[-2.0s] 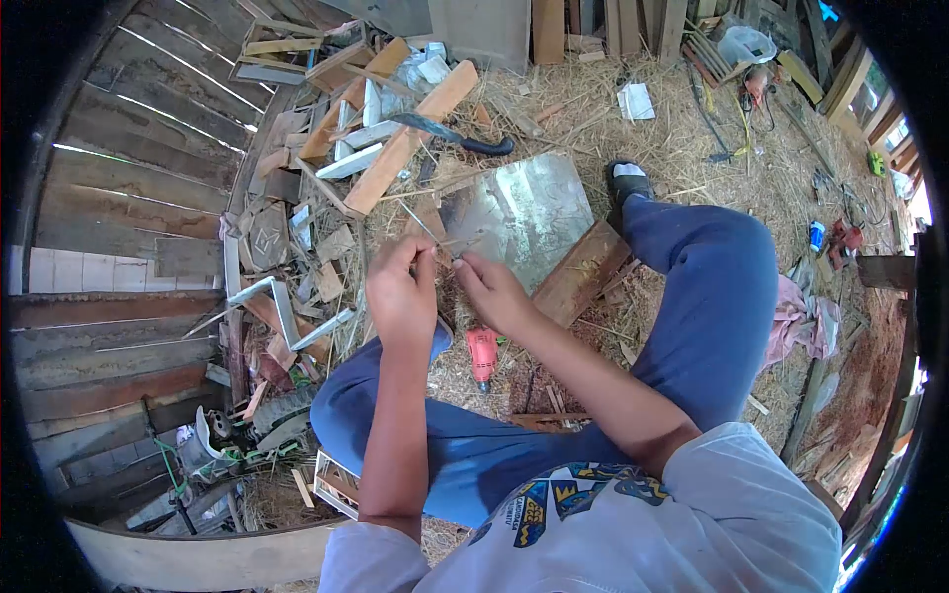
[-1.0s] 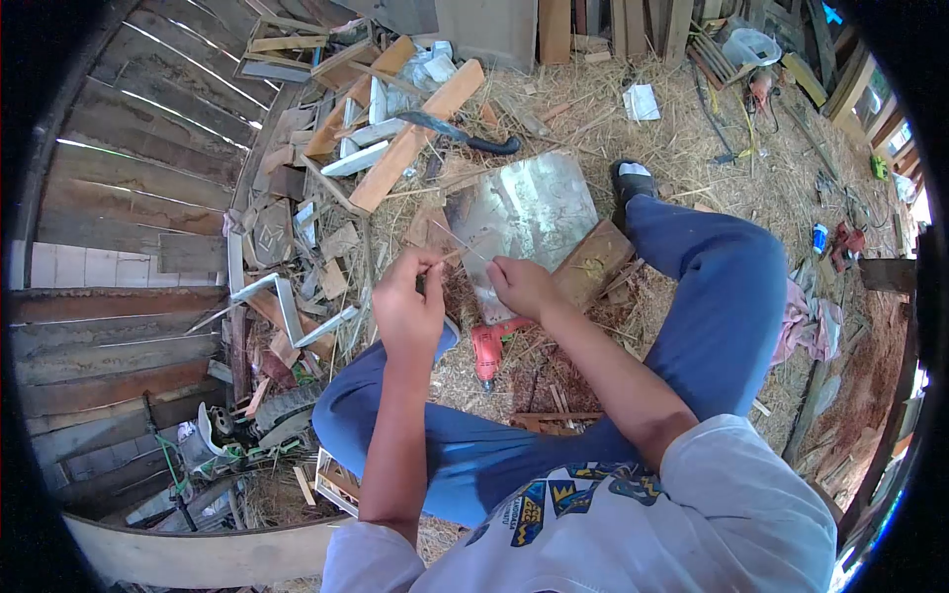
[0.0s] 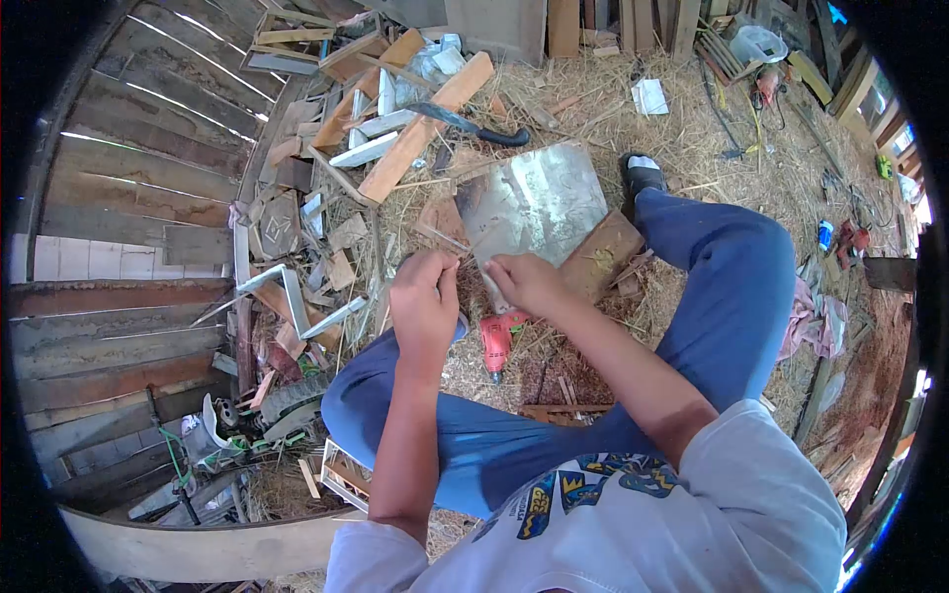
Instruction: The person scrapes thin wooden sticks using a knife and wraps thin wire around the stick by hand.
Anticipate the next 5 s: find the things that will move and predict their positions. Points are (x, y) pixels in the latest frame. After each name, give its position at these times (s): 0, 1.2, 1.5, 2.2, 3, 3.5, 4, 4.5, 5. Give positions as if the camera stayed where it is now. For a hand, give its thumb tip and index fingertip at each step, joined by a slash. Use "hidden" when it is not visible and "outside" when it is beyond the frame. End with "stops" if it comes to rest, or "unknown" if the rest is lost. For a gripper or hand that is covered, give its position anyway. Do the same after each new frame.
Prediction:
thin wooden stick: (467, 249) (472, 239) (473, 241) (482, 235) (490, 241) (486, 254) (436, 234) (428, 240) (496, 265)
small knife with dark handle: (466, 252) (489, 240) (494, 240) (506, 246) (549, 250) (650, 265) (618, 239) (587, 250) (605, 254)
shiny square metal sheet: (531, 212) (531, 212) (531, 212) (531, 212) (531, 212) (532, 216) (499, 195) (486, 201) (502, 205)
short brown wooden board: (599, 256) (599, 256) (599, 256) (599, 256) (599, 256) (593, 267) (556, 235) (530, 248) (552, 253)
left hand: (451, 267)/(449, 265) (448, 254)/(445, 254) (447, 253)/(444, 253) (463, 249)/(460, 246) (455, 238)/(451, 236) (442, 239)/(436, 233) (392, 232)/(386, 230) (388, 229)/(379, 228) (470, 246)/(459, 241)
right hand: (483, 269)/(493, 278) (504, 256)/(513, 265) (507, 256)/(514, 266) (515, 254)/(525, 270) (547, 257)/(560, 263) (623, 279)/(645, 286) (588, 252)/(611, 255) (562, 274)/(579, 265) (587, 283)/(601, 274)

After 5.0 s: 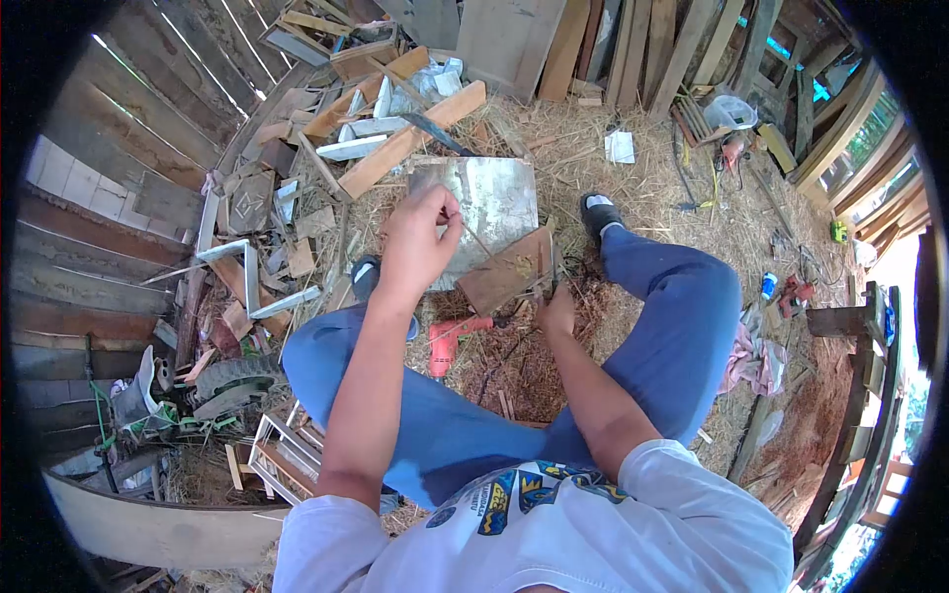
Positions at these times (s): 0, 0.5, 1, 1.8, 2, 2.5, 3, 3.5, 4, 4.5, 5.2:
thin wooden stick: (476, 239) (475, 244) (476, 259) (482, 290) (483, 288) (486, 283) (479, 282) (472, 275) (478, 270) (486, 272) (495, 295)
small knife with dark handle: (559, 273) (544, 243) (503, 253) (474, 284) (476, 286) (481, 281) (486, 288) (482, 283) (486, 284) (494, 286) (490, 303)
left hand: (457, 219)/(450, 212) (453, 228)/(447, 222) (456, 260)/(451, 257) (471, 292)/(469, 290) (472, 290)/(469, 289) (472, 286)/(470, 286) (462, 287)/(460, 285) (458, 280)/(454, 280) (455, 275)/(454, 274) (462, 280)/(460, 279) (476, 297)/(472, 295)
right hand: (540, 297)/(554, 290) (533, 247)/(542, 237) (508, 267)/(500, 285) (488, 309)/(486, 323) (489, 308)/(487, 324) (489, 298)/(492, 309) (486, 300)/(488, 308) (483, 295)/(485, 304) (489, 299)/(490, 309) (499, 300)/(499, 313) (497, 320)/(502, 331)

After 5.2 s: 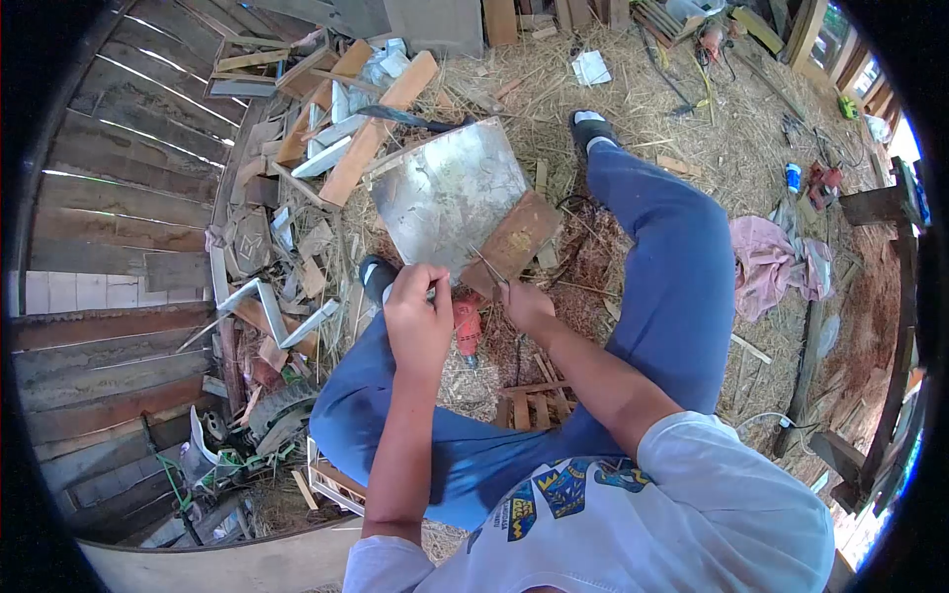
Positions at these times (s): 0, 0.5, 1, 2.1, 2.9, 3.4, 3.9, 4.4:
small knife with dark handle: (492, 270) (480, 256) (484, 253) stops
left hand: (443, 278)/(437, 278) (448, 294)/(441, 292) (450, 290)/(441, 287) (451, 296)/(445, 294) (463, 299)/(456, 293) (453, 292)/(446, 290) stops
right hand: (502, 286)/(513, 295) (490, 272)/(500, 279) stops

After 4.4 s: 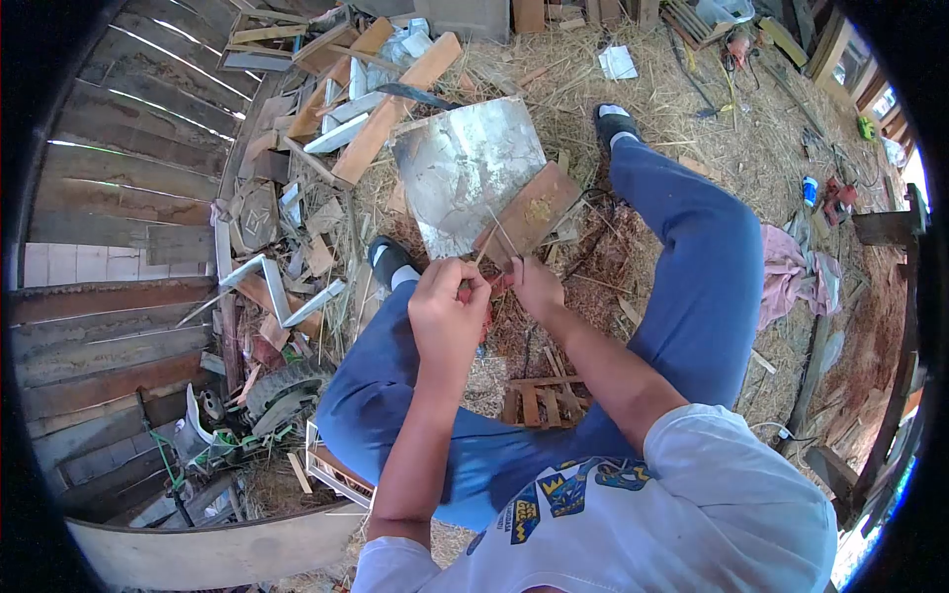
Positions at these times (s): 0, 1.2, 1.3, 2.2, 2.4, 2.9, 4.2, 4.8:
left hand: (478, 279)/(471, 276) (485, 279)/(480, 278) (485, 279)/(480, 276) (474, 274)/(469, 269) (475, 270)/(468, 267) (474, 274)/(464, 269) (462, 265)/(453, 262) (445, 262)/(441, 261)

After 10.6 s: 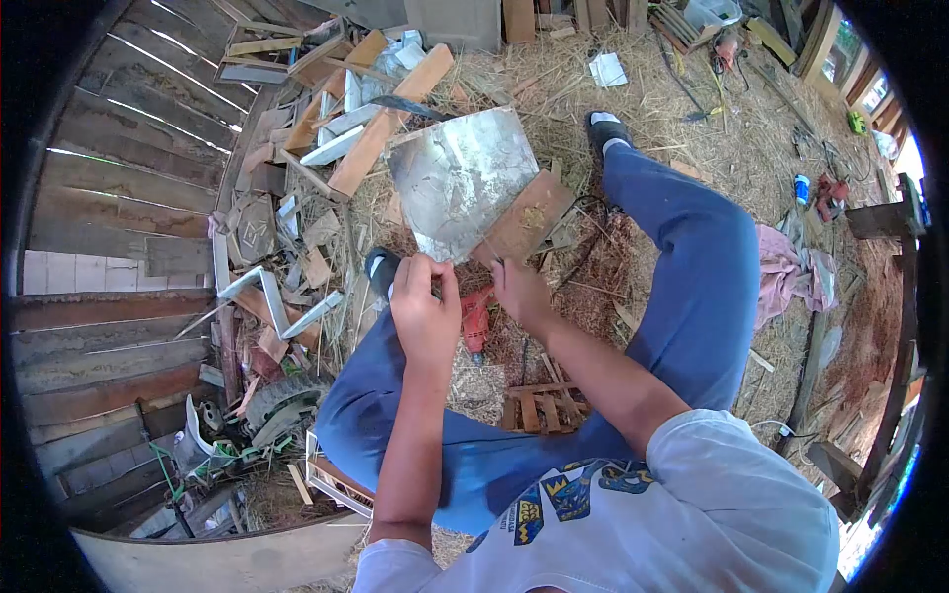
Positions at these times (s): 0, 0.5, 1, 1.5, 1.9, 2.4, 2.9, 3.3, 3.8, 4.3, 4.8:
thin wooden stick: (467, 255) (453, 256) (454, 251) (465, 249) (469, 251) (471, 250) (473, 248) (397, 229) (510, 275) (572, 438) outside
small knife with dark handle: (494, 252) (486, 251) (476, 253) (499, 247) (493, 256) (503, 254) (504, 253) (551, 164) outside hidden hidden
left hand: (446, 268)/(438, 275) (428, 262)/(420, 271) (430, 257)/(423, 264) (440, 258)/(432, 266) (440, 257)/(434, 264) (439, 256)/(431, 261) (442, 253)/(433, 259) (374, 252)/(366, 265) (359, 439)/(336, 464) (575, 407)/(629, 334) (413, 40)/(480, 68)
right hand: (496, 263)/(506, 274) (484, 261)/(498, 264) (476, 262)/(488, 264) (506, 262)/(516, 273) (496, 269)/(508, 275) (511, 269)/(521, 277) (514, 275)/(522, 279) (543, 179)/(528, 197) (706, 10)/(681, 42) unknown

